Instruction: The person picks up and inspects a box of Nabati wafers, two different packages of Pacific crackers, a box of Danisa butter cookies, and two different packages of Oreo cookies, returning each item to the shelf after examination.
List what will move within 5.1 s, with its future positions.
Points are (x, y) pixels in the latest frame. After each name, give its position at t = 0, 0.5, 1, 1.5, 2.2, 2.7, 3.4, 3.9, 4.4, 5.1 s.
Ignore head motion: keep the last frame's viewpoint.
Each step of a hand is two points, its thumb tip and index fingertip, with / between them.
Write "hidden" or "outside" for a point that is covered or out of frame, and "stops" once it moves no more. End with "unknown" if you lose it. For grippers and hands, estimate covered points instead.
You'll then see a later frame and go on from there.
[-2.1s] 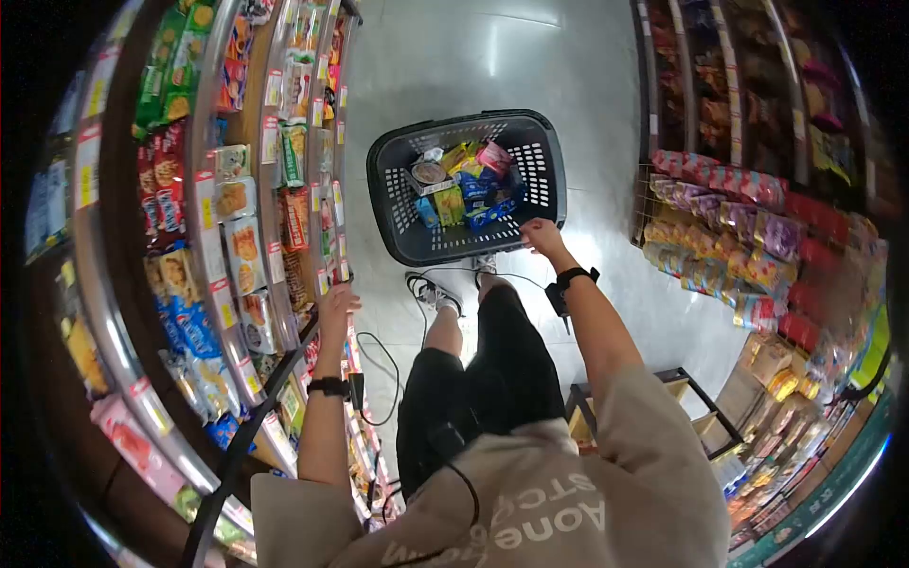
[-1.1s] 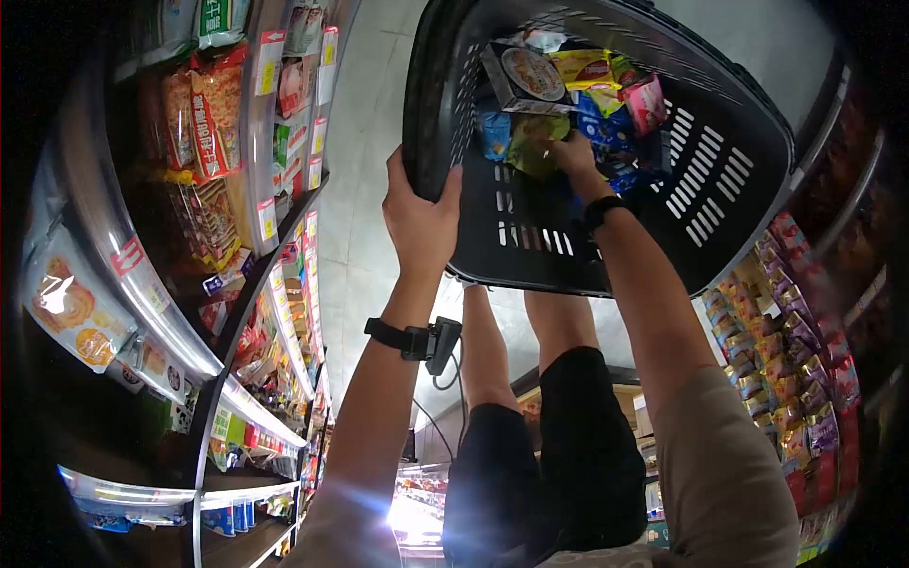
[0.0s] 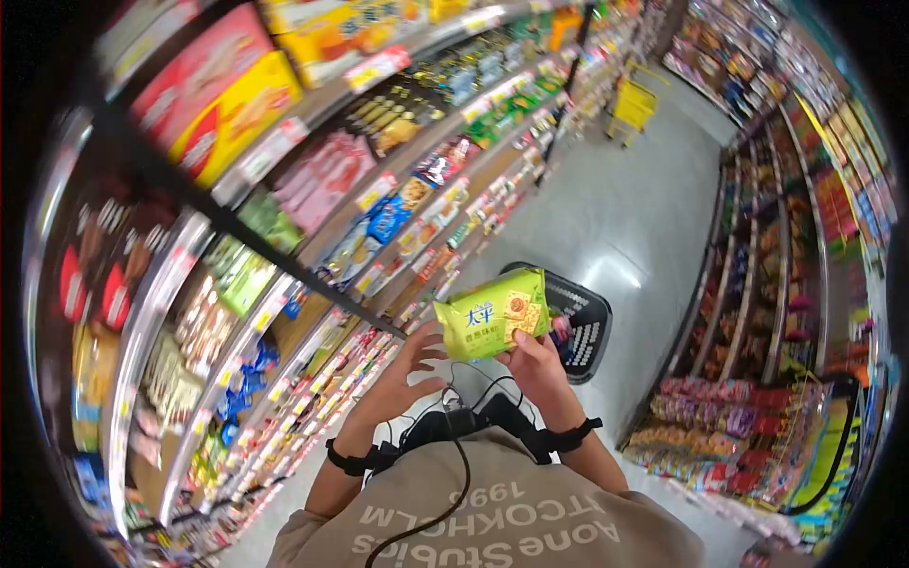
green Pacific cracker pack: (493, 315) (378, 477) (287, 542) (255, 546) (254, 545) (223, 546) (214, 545) (215, 559) (225, 564) outside
left hand: (445, 384)/(433, 324) (365, 476)/(321, 429) (275, 538)/(242, 493) (235, 542)/(226, 497) (244, 540)/(230, 505) (214, 545)/(202, 515) (211, 546)/(194, 514) (225, 559)/(195, 532) (235, 554)/(219, 546) (239, 566)/outside
right hand: (518, 335)/(510, 308) (454, 470)/(425, 415) (349, 528)/(332, 495) (306, 540)/(291, 512) (301, 550)/(292, 517) (262, 550)/(249, 517) (244, 547)/(229, 513) (252, 560)/(225, 529) (264, 563)/(243, 550) (254, 549)/(224, 546)

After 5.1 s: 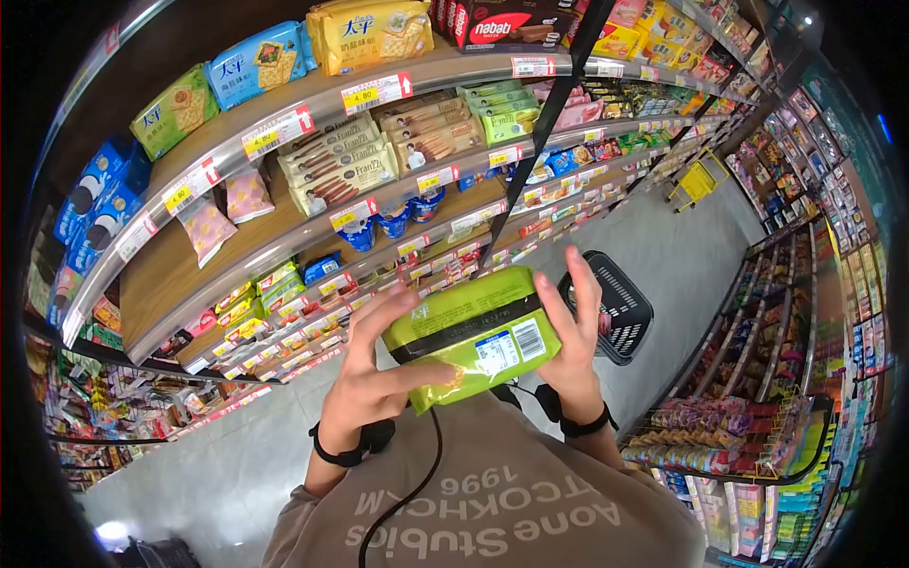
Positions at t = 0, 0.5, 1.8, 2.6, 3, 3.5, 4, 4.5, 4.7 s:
green Pacific cracker pack: (472, 338) (483, 343) (462, 330) (281, 227) (164, 101) (176, 124) (198, 118) stops
left hand: (412, 378)/(448, 370) (419, 376)/(462, 377) (413, 359)/(383, 276) (252, 264)/(238, 207) (149, 137)/(136, 94) (160, 144)/(157, 101) (228, 97)/(222, 51) (766, 397)/(781, 370) (805, 372)/(812, 357)
right hand: (521, 316)/(533, 276) (530, 323)/(544, 291) (490, 349)/(494, 304) (467, 333)/(464, 303) (480, 337)/(476, 316) (493, 336)/(488, 320) (496, 349)/(492, 328) (574, 360)/(569, 343) (607, 348)/(602, 335)

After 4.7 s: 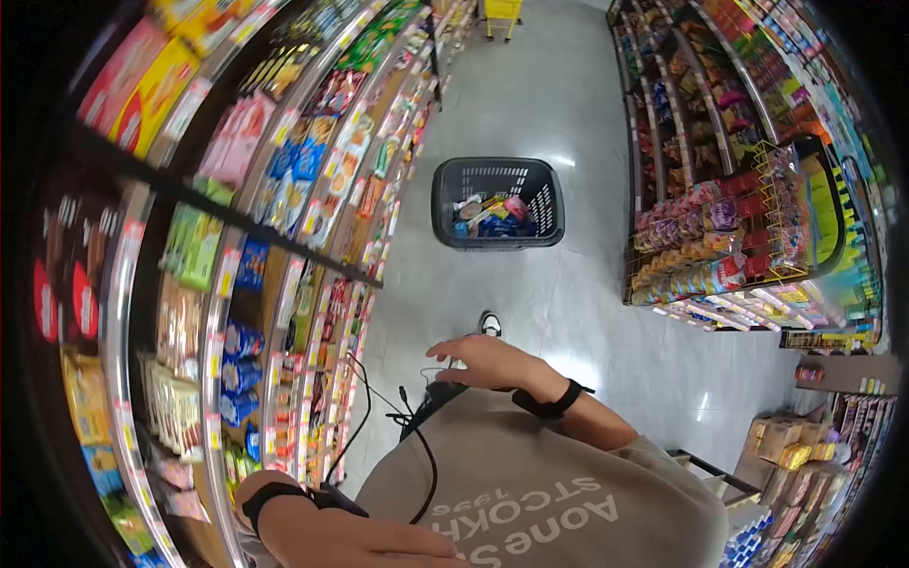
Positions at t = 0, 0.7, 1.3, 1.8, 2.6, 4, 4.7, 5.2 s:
Danisa butter cookies box: (467, 210) (467, 210) (467, 210) (467, 210) (467, 210) (541, 183) (518, 65) (513, 84)
left hand: outside (630, 212)/(666, 208) (424, 81)/(431, 88) (435, 164)/(423, 168) (444, 203)/(431, 199) (457, 198)/(456, 202) (526, 73)/(469, 39) (543, 106)/(494, 46)
right hand: (443, 376)/(435, 355) (532, 252)/(526, 241) (536, 161)/(535, 159) (518, 181)/(518, 181) (474, 214)/(476, 222) (547, 186)/(554, 194) (540, 63)/(523, 68) (525, 85)/(506, 90)

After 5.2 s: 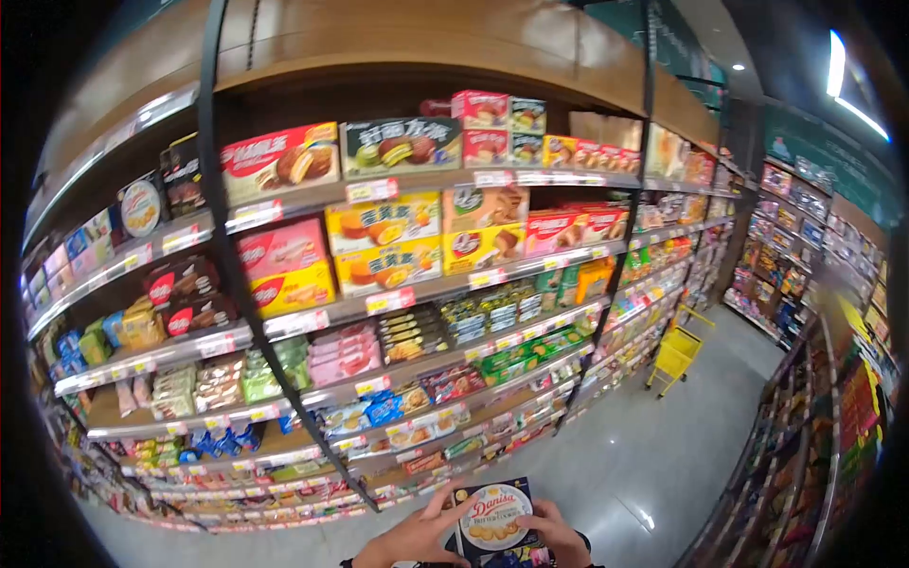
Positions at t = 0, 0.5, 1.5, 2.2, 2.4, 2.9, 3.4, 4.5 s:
Danisa butter cookies box: (496, 517) (421, 509) (496, 542) (468, 536) (469, 536) (481, 527) (481, 528) (476, 548)
left hand: (466, 558)/(473, 495) (393, 556)/(397, 498) outside/(486, 520) outside/(467, 539) outside/(466, 541) outside/(473, 530) outside/(469, 529) outside/(449, 521)
right hand: (517, 520)/(508, 509) (462, 528)/(455, 494) outside (500, 549)/(487, 552) (502, 546)/(491, 549) (513, 539)/(500, 539) (517, 540)/(504, 539) outside/(516, 505)

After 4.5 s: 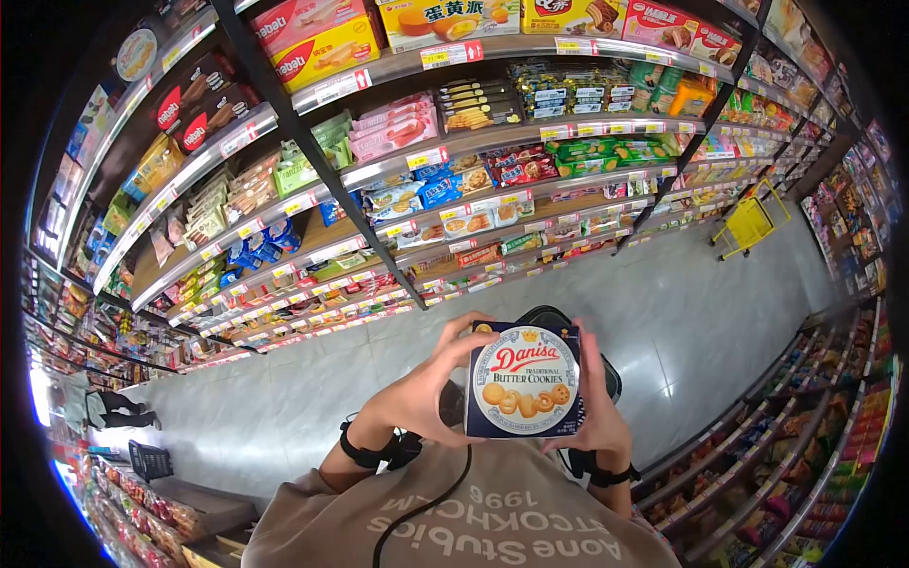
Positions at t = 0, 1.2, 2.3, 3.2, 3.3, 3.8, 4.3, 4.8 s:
Danisa butter cookies box: (524, 379) (556, 386) (521, 373) (374, 339) (355, 329) (288, 333) (267, 347) (237, 349)
left hand: (479, 439)/(499, 336) (520, 435)/(549, 332) (491, 417)/(513, 340) (350, 381)/(365, 317) (332, 371)/(348, 311) (274, 373)/(282, 314) (252, 388)/(259, 327) (227, 387)/(235, 333)
right hand: (537, 454)/(585, 328) (548, 450)/(610, 350) (527, 423)/(552, 351) (392, 393)/(403, 322) (367, 382)/(379, 313) (301, 389)/(306, 315) (278, 404)/(282, 335) (241, 396)/(248, 337)

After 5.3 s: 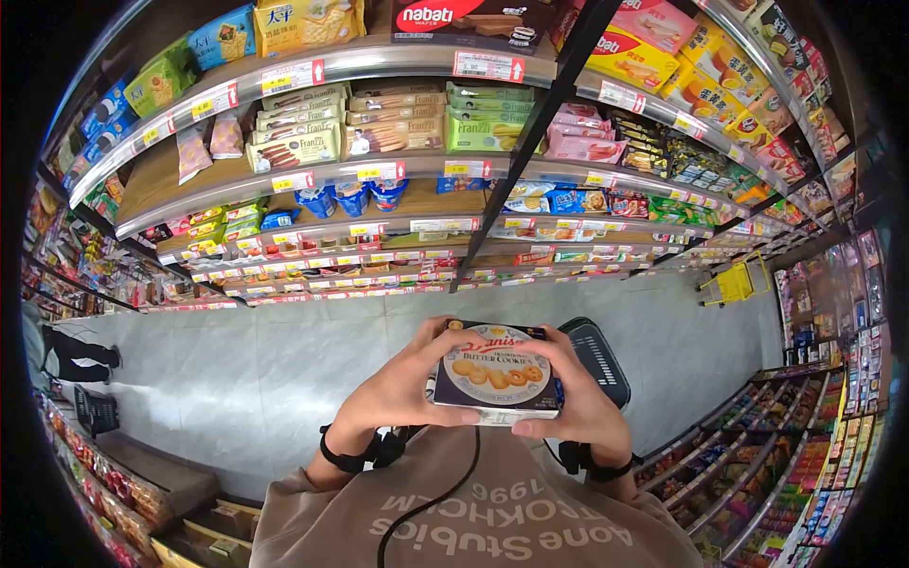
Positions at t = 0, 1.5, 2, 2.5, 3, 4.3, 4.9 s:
Danisa butter cookies box: (497, 368) (726, 402) (775, 319) hidden hidden hidden hidden
left hand: (474, 426)/(483, 341) (716, 456)/(769, 375) (759, 368)/(794, 421) unknown
right hand: (516, 434)/(521, 351) (690, 444)/(733, 362) (771, 325)/(778, 235) unknown

